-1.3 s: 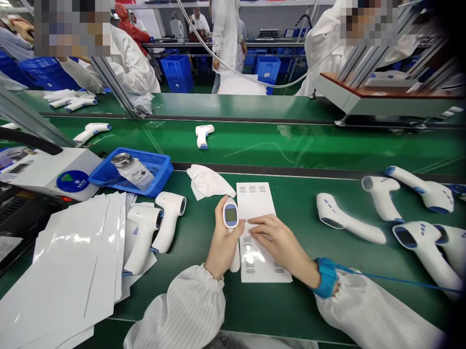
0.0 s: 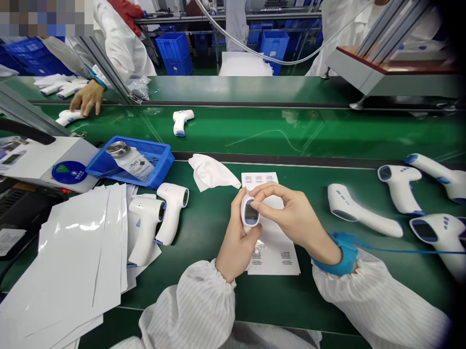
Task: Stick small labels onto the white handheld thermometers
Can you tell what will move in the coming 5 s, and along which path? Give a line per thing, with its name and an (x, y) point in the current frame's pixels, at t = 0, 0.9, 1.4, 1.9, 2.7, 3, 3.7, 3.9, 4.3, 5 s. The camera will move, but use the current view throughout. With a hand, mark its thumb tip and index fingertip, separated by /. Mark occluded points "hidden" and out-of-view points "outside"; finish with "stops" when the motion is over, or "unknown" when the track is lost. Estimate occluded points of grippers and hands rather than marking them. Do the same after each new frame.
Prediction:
white and blue handheld thermometer: (250, 221) (250, 219) (249, 216) (243, 219) (251, 124) stops
white and blue handheld thermometer: (358, 212) (358, 212) (358, 212) (358, 212) (351, 206) (327, 216) (267, 243) (269, 242) (270, 240) (272, 245)
left hand: (260, 222)/(245, 188) (255, 220)/(246, 189) (252, 215)/(243, 189) (245, 214)/(232, 186) (246, 210)/(250, 198) (293, 238)/(259, 195) (273, 228)/(254, 202) (273, 229)/(255, 203) (274, 230)/(258, 202) (279, 238)/(262, 202)
right hand: (254, 202)/(255, 206) (254, 202)/(256, 206) (245, 211)/(247, 197) (257, 197)/(258, 190) (353, 213)/(344, 201) (316, 228)/(312, 227) (295, 259)/(285, 254) (294, 250)/(285, 249) (286, 249)/(285, 256) (276, 225)/(279, 230)

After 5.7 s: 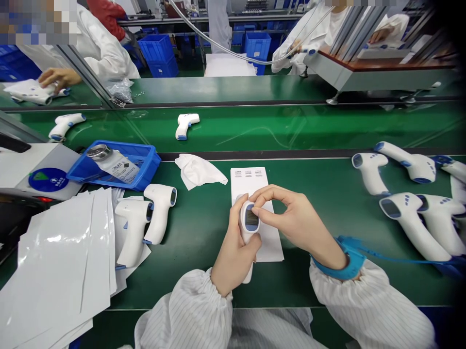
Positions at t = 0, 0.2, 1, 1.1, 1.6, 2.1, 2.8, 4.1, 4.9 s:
white and blue handheld thermometer: (250, 229) (251, 229) (252, 232) (253, 232) (252, 231) (250, 229) (226, 180) (159, 123) (159, 123)
white and blue handheld thermometer: (412, 224) (412, 224) (412, 224) (412, 224) (412, 224) (412, 224) (412, 224) (222, 220) (229, 222)
left hand: (260, 232)/(246, 195) (261, 233)/(247, 194) (251, 224)/(244, 196) (251, 226)/(244, 197) (251, 227)/(244, 196) (252, 225)/(244, 195) (222, 192)/(211, 170) (236, 211)/(220, 187) (241, 214)/(230, 190)
right hand: (256, 207)/(257, 212) (256, 208)/(258, 211) (255, 208)/(258, 212) (255, 208)/(257, 212) (257, 210)/(258, 214) (246, 212)/(248, 202) (231, 199)/(229, 180) (251, 239)/(244, 240) (250, 260)/(254, 266)

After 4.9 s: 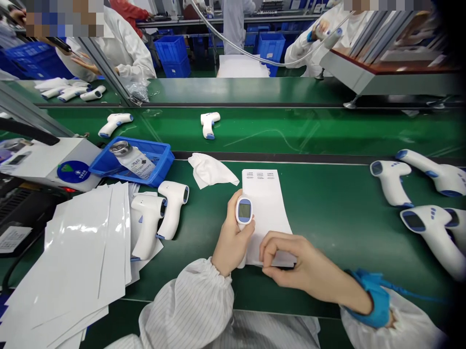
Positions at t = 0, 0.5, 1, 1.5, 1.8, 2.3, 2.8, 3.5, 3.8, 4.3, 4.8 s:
white and blue handheld thermometer: (244, 223) (248, 224) (251, 224) (252, 223) (252, 223) (252, 223) (249, 219) (244, 209) (240, 212) (229, 137) (187, 117)
left hand: (254, 216)/(243, 191) (260, 224)/(249, 189) (259, 225)/(250, 189) (253, 217)/(247, 191) (252, 220)/(247, 191) (253, 220)/(248, 192) (258, 233)/(246, 193) (254, 220)/(244, 191) (244, 208)/(239, 190) (238, 207)/(229, 183) (254, 220)/(247, 201)
right hand: (263, 263)/(267, 269) (255, 207)/(257, 210) (256, 204)/(259, 208) (257, 203)/(260, 208) (257, 203)/(260, 206) (255, 200)/(258, 200) (251, 201)/(249, 199) (252, 199)/(242, 198) (259, 190)/(251, 191) (231, 156)/(234, 149) (277, 198)/(288, 201)

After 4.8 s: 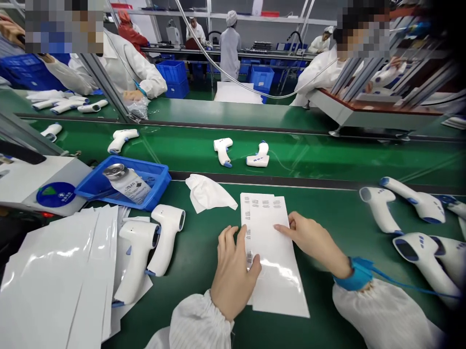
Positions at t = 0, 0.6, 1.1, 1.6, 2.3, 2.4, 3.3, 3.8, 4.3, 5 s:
white and blue handheld thermometer: (260, 157) (260, 157) (244, 156) (259, 247) (274, 244) (275, 240) (267, 236) (277, 237) (277, 235) (273, 236)
glossy white label sheet: (274, 252) (268, 275) (279, 275) stops
left hand: (256, 252)/(247, 228) (249, 245)/(241, 215) (253, 242)/(249, 218) (258, 220)/(223, 195) (263, 225)/(243, 203) (264, 224)/(244, 203) (264, 225)/(246, 201) (269, 235)/(255, 204) (268, 239)/(256, 204) (263, 230)/(254, 206)
right hand: (278, 224)/(288, 227) (272, 197)/(275, 199) (243, 161)/(245, 155) (249, 271)/(237, 227) (278, 215)/(274, 215) (276, 213)/(272, 215) (275, 239)/(277, 245) (265, 219)/(268, 223) (264, 216)/(268, 218) (264, 216)/(268, 219)

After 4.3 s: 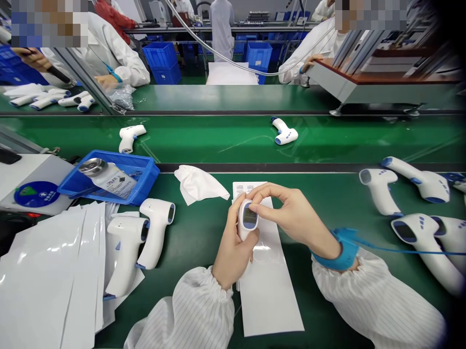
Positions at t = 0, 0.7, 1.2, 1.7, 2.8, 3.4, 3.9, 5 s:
white and blue handheld thermometer: (248, 229) (248, 229) (243, 227) (226, 208) (259, 121) stops
white and blue handheld thermometer: (285, 133) (285, 133) (285, 133) (285, 133) (243, 178) (234, 221) (232, 221) (236, 226)
left hand: (257, 228)/(244, 193) (251, 219)/(243, 195) (246, 219)/(239, 195) (225, 204)/(215, 186) (238, 220)/(228, 188) (242, 209)/(224, 189) (244, 209)/(226, 189) (250, 221)/(236, 190)
right hand: (251, 205)/(254, 208) (250, 205)/(254, 208) (243, 208)/(241, 202) (231, 228)/(231, 216) (240, 163)/(240, 158) (257, 201)/(252, 204) (251, 207)/(252, 212) (241, 201)/(243, 205)

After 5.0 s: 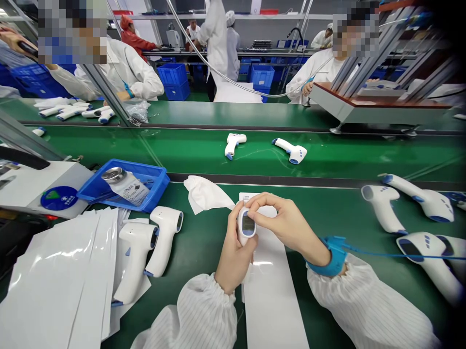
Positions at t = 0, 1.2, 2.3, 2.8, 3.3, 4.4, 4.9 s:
white and blue handheld thermometer: (246, 236) (246, 237) (237, 228) (225, 217) (232, 229) (243, 193) (176, 204)
left hand: (257, 232)/(243, 201) (248, 228)/(242, 204) (235, 215)/(235, 205) (233, 220)/(228, 203) (243, 224)/(230, 198) (249, 237)/(221, 195) (202, 205)/(176, 195)
right hand: (250, 212)/(251, 215) (249, 212)/(249, 217) (250, 211)/(248, 218) (242, 225)/(245, 224) (235, 220)/(241, 201) (250, 200)/(248, 187) (199, 226)/(192, 218)

